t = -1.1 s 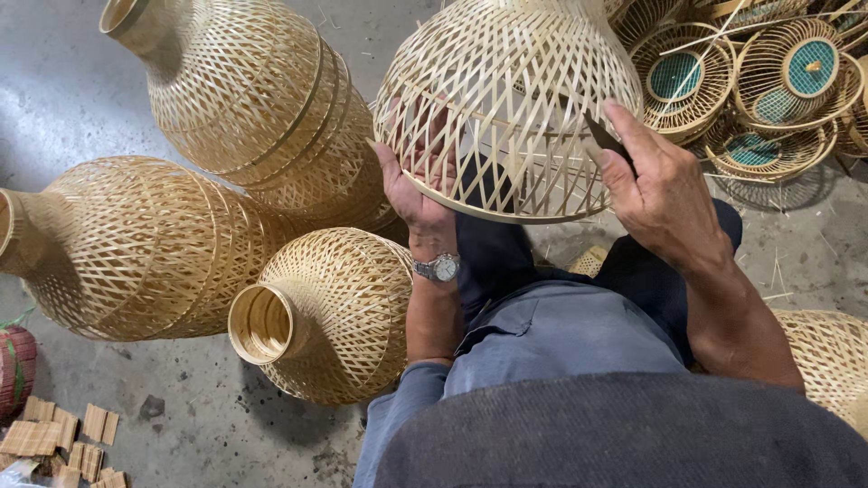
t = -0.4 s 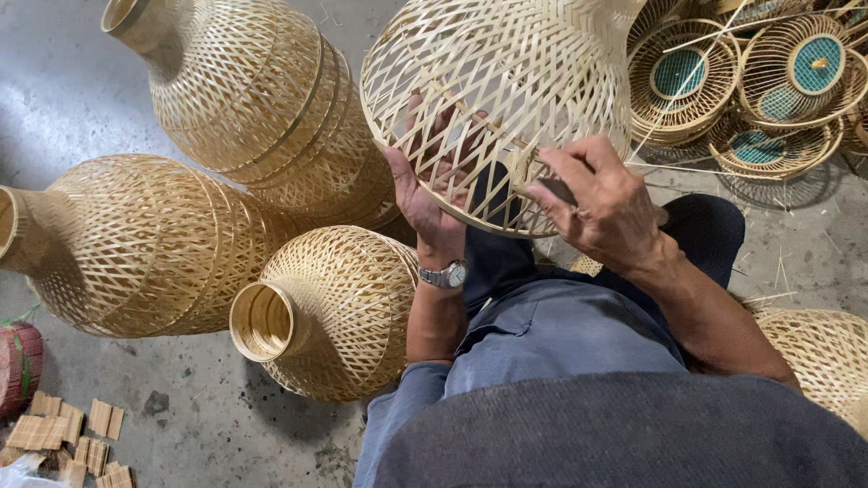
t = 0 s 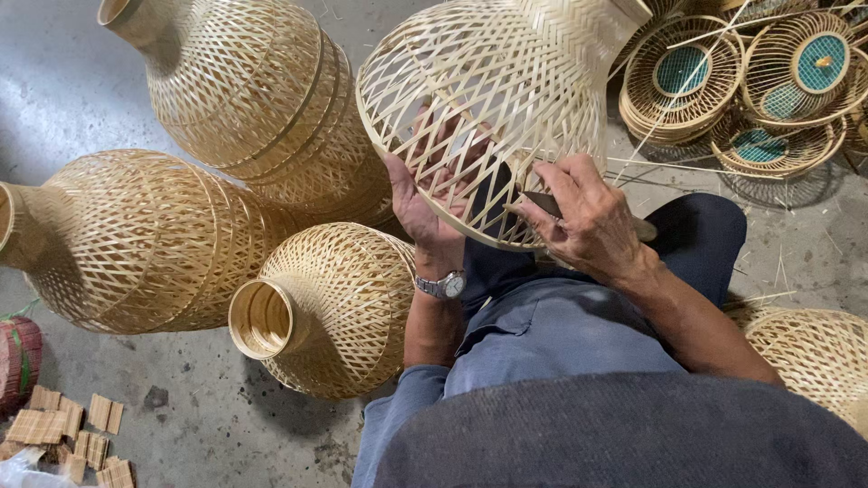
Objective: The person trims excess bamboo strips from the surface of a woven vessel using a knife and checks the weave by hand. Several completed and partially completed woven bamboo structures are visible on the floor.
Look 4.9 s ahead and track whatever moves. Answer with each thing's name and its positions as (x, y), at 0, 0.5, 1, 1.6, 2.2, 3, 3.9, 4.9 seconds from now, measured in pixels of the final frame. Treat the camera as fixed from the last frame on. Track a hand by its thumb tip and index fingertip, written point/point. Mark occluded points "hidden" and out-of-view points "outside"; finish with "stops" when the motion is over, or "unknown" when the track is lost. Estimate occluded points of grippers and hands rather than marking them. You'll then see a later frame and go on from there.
pale woven bamboo vessel: (494, 108) (494, 114) (502, 115) (505, 114) (514, 123) (521, 125) (509, 126) (521, 152)
knife with dark blade: (556, 207) (546, 218) (551, 217) (562, 211) (568, 203) (561, 190) (541, 197) (550, 191)
left hand: (385, 156)/(431, 109) (376, 164)/(429, 121) (383, 165)/(435, 125) (385, 163)/(440, 120) (393, 153)/(448, 114) (408, 154)/(458, 118) (426, 180)/(461, 138) (436, 203)/(483, 165)
right hand: (517, 211)/(539, 166) (514, 221)/(525, 179) (516, 221)/(526, 187) (520, 224)/(534, 188) (529, 220)/(542, 185) (518, 215)/(527, 164) (507, 214)/(524, 164) (514, 196)/(526, 174)

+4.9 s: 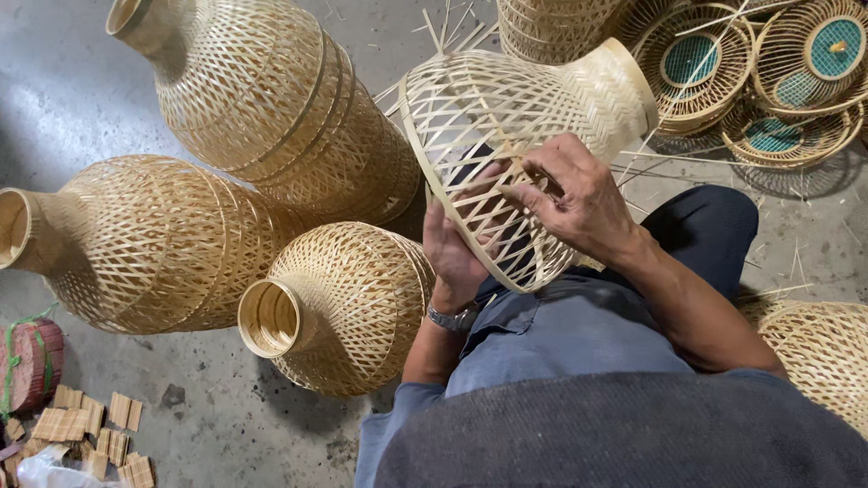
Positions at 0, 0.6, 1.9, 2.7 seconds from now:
pale woven bamboo vessel: (518, 146) (519, 149) (527, 150) (544, 131)
knife with dark blade: (548, 186) (546, 192) (550, 207) (725, 83)
left hand: (433, 200)/(480, 161) (442, 189)/(484, 160) (456, 203)/(480, 162) (426, 168)/(459, 123)
right hand: (511, 191)/(524, 169) (508, 206)/(516, 171) (500, 231)/(519, 150) (660, 103)/(699, 68)

